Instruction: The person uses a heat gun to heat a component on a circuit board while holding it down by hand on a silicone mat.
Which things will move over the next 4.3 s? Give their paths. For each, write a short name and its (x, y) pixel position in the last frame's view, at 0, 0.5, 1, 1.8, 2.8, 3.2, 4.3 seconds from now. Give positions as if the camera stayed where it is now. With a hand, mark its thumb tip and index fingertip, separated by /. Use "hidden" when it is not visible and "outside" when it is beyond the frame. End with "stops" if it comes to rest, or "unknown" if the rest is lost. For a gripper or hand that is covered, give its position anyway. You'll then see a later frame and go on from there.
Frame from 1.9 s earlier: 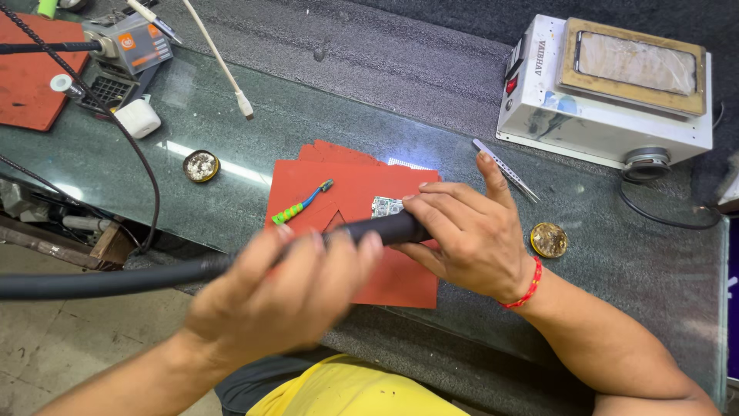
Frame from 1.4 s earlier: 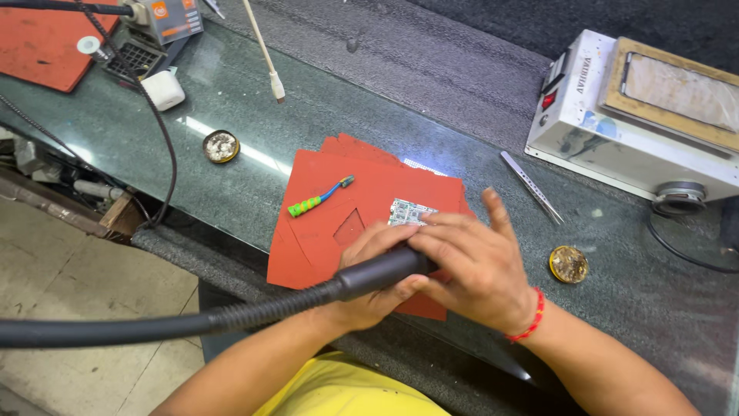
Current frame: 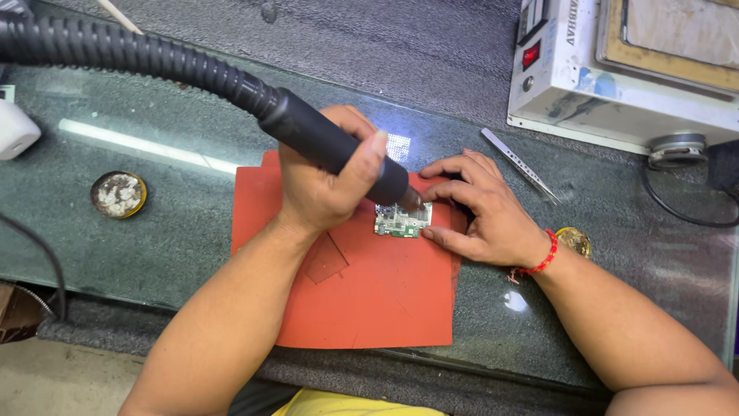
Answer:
black heat gun with ribbed hose: (337, 148) (338, 148) (331, 168) (349, 154) (339, 160) (342, 153) (342, 161)
left hand: (377, 137)/(369, 150) (380, 145)/(371, 156) (373, 163)/(366, 169) (385, 146)/(374, 154) (380, 161)/(375, 168) (382, 151)/(371, 162) (387, 163)/(375, 171)

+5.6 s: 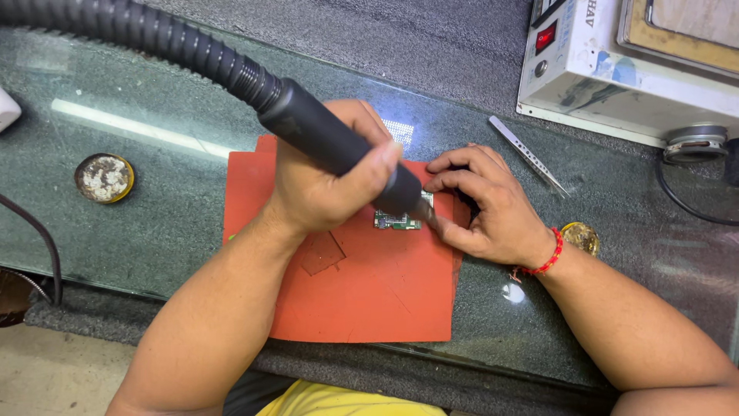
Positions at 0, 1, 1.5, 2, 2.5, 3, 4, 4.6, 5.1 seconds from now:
black heat gun with ribbed hose: (344, 153) (351, 151) (344, 147) (338, 133) (318, 141) (336, 133) (337, 157) stops
left hand: (397, 159)/(383, 168) (399, 153)/(386, 161) (392, 148)/(379, 160) (381, 129)/(367, 143) (365, 131)/(363, 132) (366, 120)/(376, 95) (390, 164)/(389, 147) (390, 174)/(387, 156) (386, 171)/(384, 155)

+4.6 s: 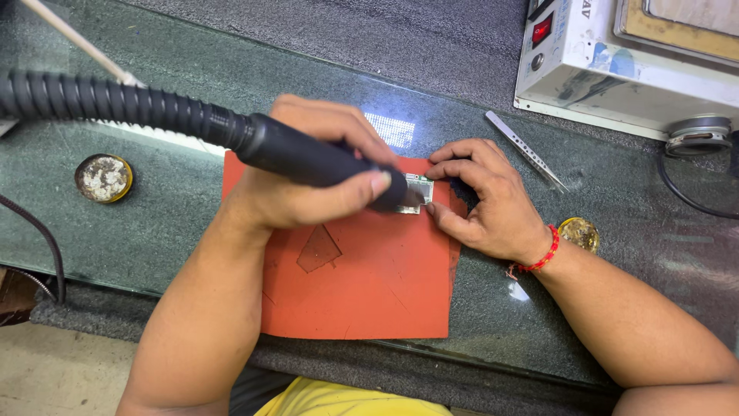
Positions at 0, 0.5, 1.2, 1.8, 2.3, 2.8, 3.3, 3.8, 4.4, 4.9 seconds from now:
left hand: (382, 171)/(379, 153) (377, 168)/(376, 152) (379, 174)/(380, 153) (377, 170)/(376, 146) (386, 158)/(381, 139) (372, 179)/(378, 156) (372, 192)/(378, 174) (377, 195)/(383, 170) (381, 167)/(377, 146) (369, 198)/(380, 174)

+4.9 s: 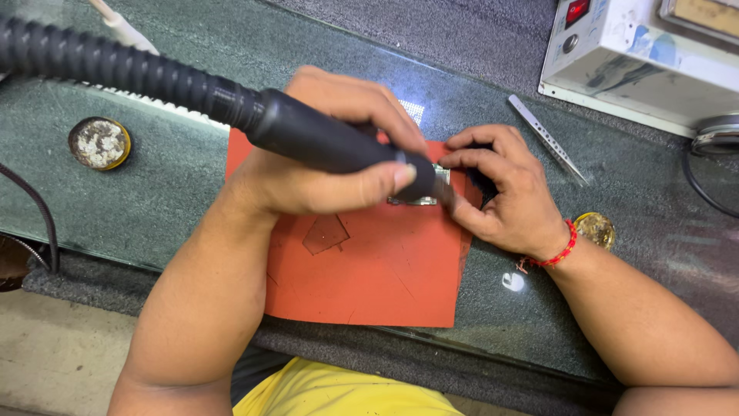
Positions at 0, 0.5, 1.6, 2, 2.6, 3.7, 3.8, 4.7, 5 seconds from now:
black heat gun with ribbed hose: (346, 149) (345, 145) (348, 146) (353, 152) (344, 135) (345, 146) (351, 160) (344, 133) (345, 134)
left hand: (393, 186)/(405, 160) (394, 181)/(403, 157) (403, 173)/(407, 144) (403, 179)/(408, 151) (400, 158)/(403, 128) (401, 157)/(398, 134) (400, 189)/(404, 161) (402, 155)/(404, 129) (403, 145)/(401, 118)

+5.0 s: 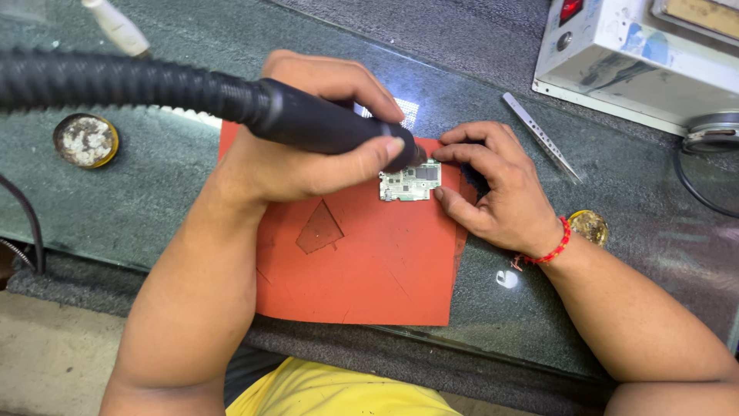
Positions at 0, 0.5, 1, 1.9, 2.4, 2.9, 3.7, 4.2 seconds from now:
black heat gun with ribbed hose: (337, 131) (339, 127) (341, 136) (332, 131) (341, 134) (342, 137) (337, 141) (338, 156)
left hand: (396, 142)/(394, 114) (398, 152)/(399, 126) (402, 173)/(400, 155) (390, 153)/(393, 127) (398, 165)/(401, 148) (397, 167)/(397, 148) (387, 183)/(396, 154) (384, 197)/(396, 167)

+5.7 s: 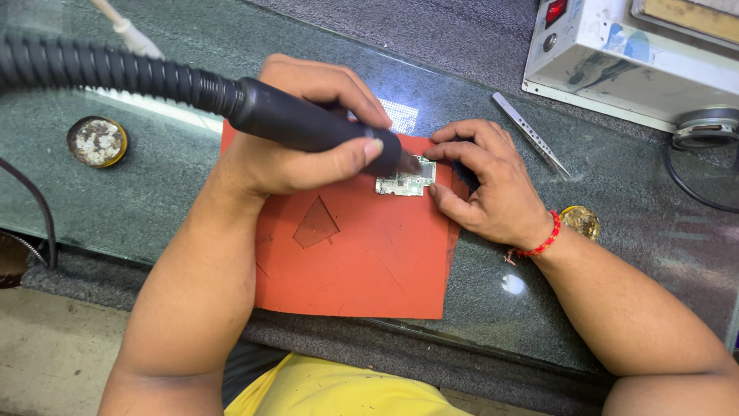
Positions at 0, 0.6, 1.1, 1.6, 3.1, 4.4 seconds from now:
left hand: (371, 145)/(369, 125) (364, 167)/(371, 151) (369, 152)/(375, 130) (368, 151)/(373, 129) (378, 166)/(376, 150) (375, 148)/(376, 125)
right hand: (437, 190)/(433, 156) (437, 189)/(434, 157) (436, 193)/(433, 159) (431, 195)/(430, 158) (426, 205)/(431, 158) (433, 190)/(434, 156)

